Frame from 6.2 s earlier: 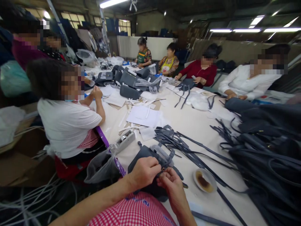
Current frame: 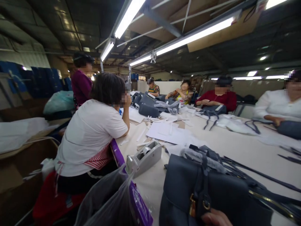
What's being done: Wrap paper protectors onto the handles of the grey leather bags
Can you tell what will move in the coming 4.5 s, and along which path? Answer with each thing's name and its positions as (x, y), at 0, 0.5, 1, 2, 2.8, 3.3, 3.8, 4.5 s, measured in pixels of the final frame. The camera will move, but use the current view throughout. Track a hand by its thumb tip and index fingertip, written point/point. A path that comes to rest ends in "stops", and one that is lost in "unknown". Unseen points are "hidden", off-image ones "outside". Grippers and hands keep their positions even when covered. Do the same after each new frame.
grey leather bag with gold clasp: hidden hidden (211, 223) (213, 220) (205, 197) (208, 195) (209, 197) (210, 199)

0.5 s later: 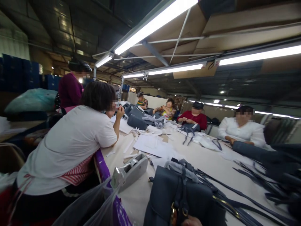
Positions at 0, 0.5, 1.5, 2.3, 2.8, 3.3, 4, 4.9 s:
grey leather bag with gold clasp: hidden outside (190, 221) (184, 203) (186, 203) (187, 205) (188, 205) (189, 208)

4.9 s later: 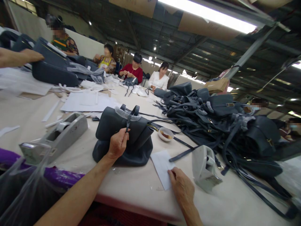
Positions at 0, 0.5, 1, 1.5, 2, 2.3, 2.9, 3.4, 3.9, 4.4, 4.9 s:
grey leather bag with gold clasp: (124, 138) (123, 138) (122, 140) (120, 138) (118, 137) (120, 142) (120, 144) (118, 146) (117, 148) (117, 147) (122, 145)
white tissue paper sheet: (163, 168) (162, 169) (166, 166) (141, 159) (130, 157) (126, 152) (122, 143) (120, 144) (121, 150) (126, 154) (130, 148)
left hand: (126, 134)/(130, 131) (126, 134)/(129, 131) (125, 131)/(128, 130) (130, 132)/(130, 141) (127, 135)/(128, 141) (126, 136)/(126, 141) (119, 136)/(117, 142) (119, 138)/(117, 142) (108, 138)/(112, 140) (126, 135)/(117, 143) (132, 132)/(127, 137)
right hand: (170, 171)/(171, 174) (168, 168)/(166, 168) (173, 162)/(170, 161) (150, 158)/(149, 155) (145, 143)/(147, 141) (135, 139)/(133, 139) (129, 132)/(130, 128) (121, 122)/(125, 121) (123, 124)/(128, 125) (123, 126)/(128, 129) (148, 138)/(145, 139)

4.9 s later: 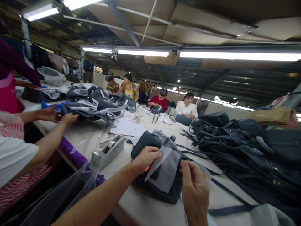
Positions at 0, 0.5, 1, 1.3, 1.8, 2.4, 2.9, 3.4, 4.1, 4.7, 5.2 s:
white tissue paper sheet: (165, 168) (170, 166) (177, 171) (179, 174) (173, 174) (166, 175) (159, 173) (154, 174) (156, 160) (158, 158) (156, 171)
left hand: (166, 155)/(162, 158) (168, 155)/(164, 158) (173, 154)/(168, 159) (173, 157)/(171, 164) (173, 158)/(173, 159) (169, 158)/(170, 157) (164, 157)/(161, 161) (162, 155)/(160, 159) (151, 167)/(159, 162) (159, 157)/(162, 151) (160, 162)/(164, 157)
right hand: (180, 162)/(177, 165) (163, 180)/(161, 187) (170, 193)/(183, 186) (170, 182)/(173, 181) (169, 187)/(169, 183) (169, 196)/(164, 179) (159, 197)/(157, 181) (160, 154)/(161, 157) (160, 151)/(161, 159) (161, 154)/(160, 157) (162, 153)/(163, 156)

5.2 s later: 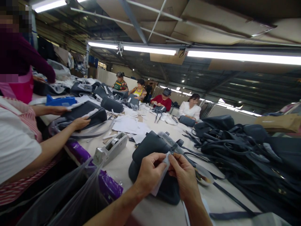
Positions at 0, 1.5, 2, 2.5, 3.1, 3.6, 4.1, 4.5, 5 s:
grey leather bag with gold clasp: (159, 167) (161, 165) (165, 163) (163, 160) (163, 159) (159, 163) (156, 164) stops
white tissue paper sheet: (161, 173) (167, 163) (166, 179) (163, 172) (164, 172) (164, 161) (163, 160) (164, 160) (163, 163)
piece of clear tape: hidden hidden hidden hidden outside (170, 193) (164, 160) (165, 159) (164, 162)
left hand: (166, 164)/(170, 158) (168, 160)/(167, 165) (174, 161)/(170, 162) (174, 159)/(168, 161) (173, 160)/(168, 158) (167, 160)/(168, 162) (163, 162)/(164, 159) (161, 164)/(166, 161) (159, 162)/(162, 165)
right hand: (169, 155)/(168, 157) (170, 160)/(168, 160) (172, 156)/(169, 155) outside outside (177, 191)/(176, 203) (163, 158)/(166, 169) (162, 159)/(167, 169) (163, 164)/(164, 170)

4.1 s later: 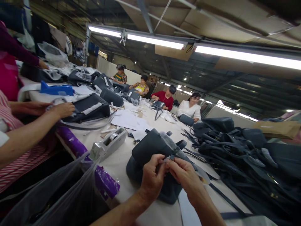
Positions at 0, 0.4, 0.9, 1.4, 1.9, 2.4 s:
left hand: (165, 163)/(166, 160) (163, 165)/(169, 162) (162, 163)/(164, 166) (159, 161)/(164, 165) (161, 163)/(157, 165) (161, 165)/(158, 171)
right hand: (166, 159)/(169, 170) (165, 160)/(169, 170) (166, 165)/(165, 172) (169, 169)/(163, 172) (164, 165)/(160, 163) (165, 152)/(162, 165)

